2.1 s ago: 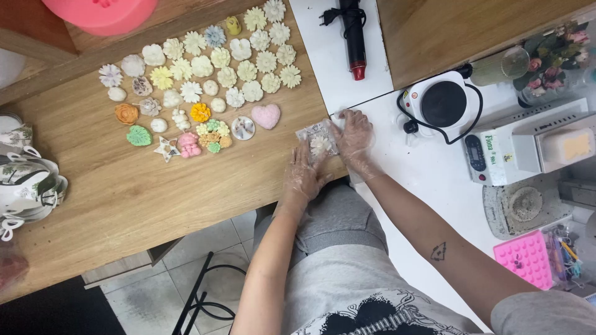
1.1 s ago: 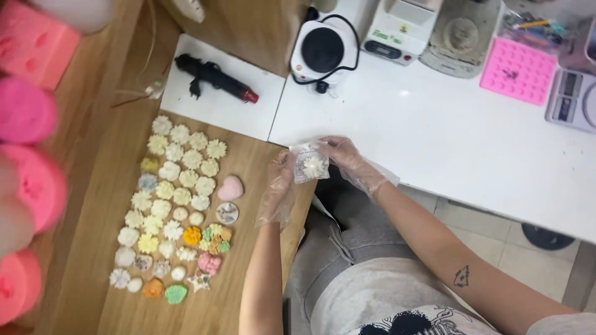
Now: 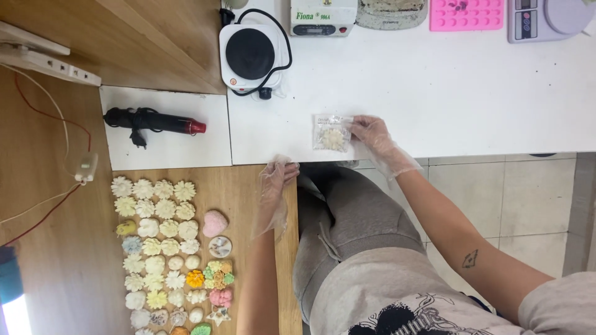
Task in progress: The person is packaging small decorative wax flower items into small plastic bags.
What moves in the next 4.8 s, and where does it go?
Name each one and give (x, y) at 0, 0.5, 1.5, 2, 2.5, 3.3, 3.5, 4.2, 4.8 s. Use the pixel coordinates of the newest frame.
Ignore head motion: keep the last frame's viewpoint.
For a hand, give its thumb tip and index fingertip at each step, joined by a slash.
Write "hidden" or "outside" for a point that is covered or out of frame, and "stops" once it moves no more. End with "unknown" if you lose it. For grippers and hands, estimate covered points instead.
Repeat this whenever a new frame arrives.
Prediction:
small printed bag containing a white wax flower: (332, 134) (313, 76) (270, 204) outside stops
left hand: (282, 159)/(289, 161) (280, 175)/(285, 174) (225, 233)/(245, 223) outside/(200, 326) outside outside outside outside outside
right hand: (346, 125)/(345, 125) (324, 64)/(326, 61) (293, 116)/(297, 110) outside outside outside outside outside outside

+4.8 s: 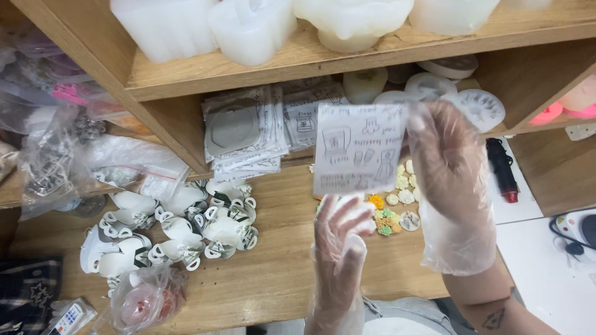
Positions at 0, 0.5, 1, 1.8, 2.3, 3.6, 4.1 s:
small printed plastic bag: (359, 149) (371, 207) (413, 210) (425, 201) (430, 230) (419, 238) (409, 225)
left hand: (358, 236)/(331, 193) (364, 209)/(357, 194) (368, 223)/(377, 204) (458, 230)/(471, 209) (428, 217)/(422, 206) (408, 212)/(410, 209) (426, 213)/(424, 204)
right hand: (418, 119)/(400, 122) (422, 164)/(418, 137) (431, 249)/(437, 244) (470, 228)/(468, 212) (471, 222)/(461, 211) (480, 194)/(463, 185) (429, 207)/(423, 196)

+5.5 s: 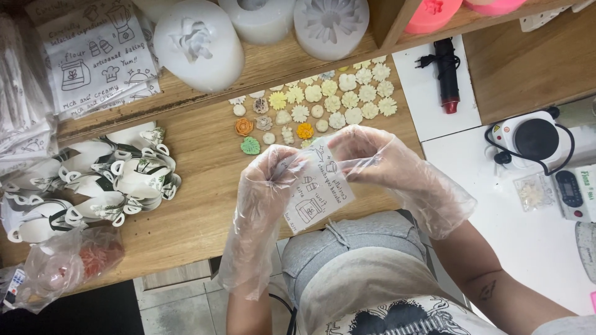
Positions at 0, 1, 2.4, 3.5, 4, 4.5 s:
small printed plastic bag: (315, 188) (312, 166) (312, 187) (281, 188) (279, 187) (282, 191)
pink wax heart: (364, 133) (364, 133) (364, 133) (354, 140) (367, 147) (352, 140)
left hand: (304, 159)/(304, 161) (317, 179)/(289, 168) (283, 183)/(293, 148) (247, 175)/(265, 157) (246, 174)/(264, 159) (252, 178)/(270, 162)
right hand: (339, 177)/(327, 149) (328, 189)/(330, 180) (335, 202)/(335, 185) (346, 155)/(352, 133) (351, 156)/(354, 144) (348, 153)/(342, 131)

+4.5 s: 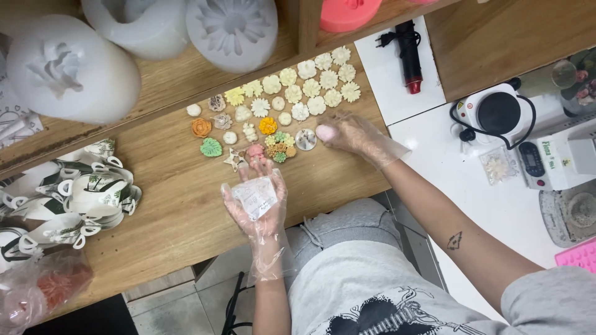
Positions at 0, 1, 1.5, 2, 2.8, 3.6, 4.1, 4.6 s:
small printed plastic bag: (255, 197) (253, 194) (225, 194) (194, 213) (200, 202) (200, 195) (209, 195) (233, 192)
pale yellow wax flower: (350, 91) (358, 88) (298, 199) (214, 241) (203, 234) (192, 218) (192, 218) (206, 210)
pink wax heart: (327, 132) (339, 129) stops
left hand: (220, 188)/(239, 168) (218, 190)/(237, 165) (181, 196)/(193, 164) (155, 226)/(157, 183) (158, 223)/(150, 177) (194, 248)/(224, 198) (181, 210)/(201, 192) (222, 214)/(234, 183)
right hand: (325, 146)/(317, 122) (351, 102)/(361, 78) (314, 193)/(305, 181) (252, 228)/(243, 224) (252, 224)/(257, 210) (251, 198)/(249, 186) (254, 194)/(252, 184) (270, 180)/(271, 178)

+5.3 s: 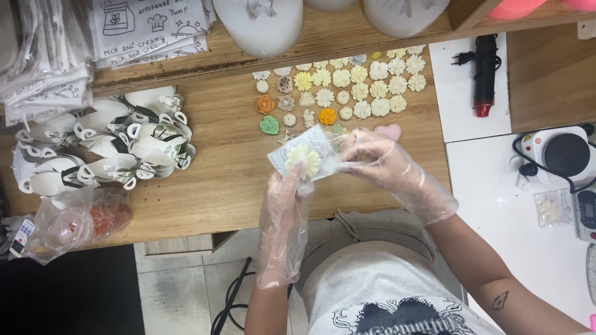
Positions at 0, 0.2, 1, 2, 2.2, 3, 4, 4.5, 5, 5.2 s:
small printed plastic bag: (304, 157) (316, 158) (349, 158) (362, 155) (374, 161) (500, 216) (577, 263) outside outside outside
pale yellow wax flower: (304, 161) (314, 159) (348, 164) (366, 168) (370, 169) (495, 219) (575, 261) outside outside outside
left hand: (298, 164)/(305, 156) (310, 161)/(314, 148) (319, 161)/(317, 150) (331, 167)/(331, 159) (335, 159)/(335, 158) (444, 182)/(434, 181) (491, 245)/(475, 221) (493, 242)/(476, 223) (489, 240)/(471, 219) (487, 237)/(470, 216)
right hand: (340, 172)/(337, 166) (349, 152)/(348, 152) (362, 162)/(361, 152) (376, 159)/(373, 151) (372, 165)/(370, 153) (471, 210)/(464, 207) (538, 266)/(531, 263) (563, 267)/(551, 270) (568, 263)/(556, 267) (578, 261)/(564, 265)

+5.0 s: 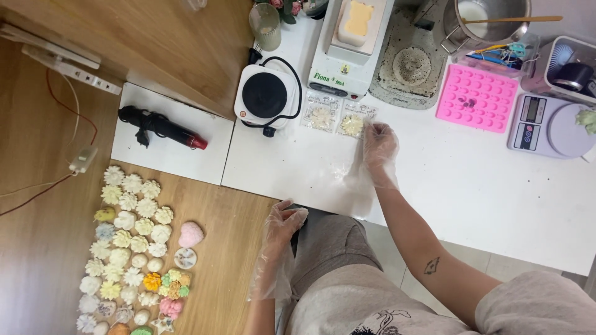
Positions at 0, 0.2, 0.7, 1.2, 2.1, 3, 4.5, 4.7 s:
small printed plastic bag: (355, 121) (349, 119) (345, 139) stops
pale yellow wax flower: (352, 125) (347, 122) (342, 140) stops
small printed plastic bag: outside outside outside outside outside outside (138, 293) (131, 303)
left hand: (304, 211)/(289, 202) (296, 218)/(283, 207) (258, 253)/(252, 242) (226, 324)/(227, 312) outside outside outside outside
right hand: (365, 122)/(369, 128) (362, 118)/(367, 125) (378, 114)/(385, 114) (141, 295)/(141, 282) outside outside outside outside

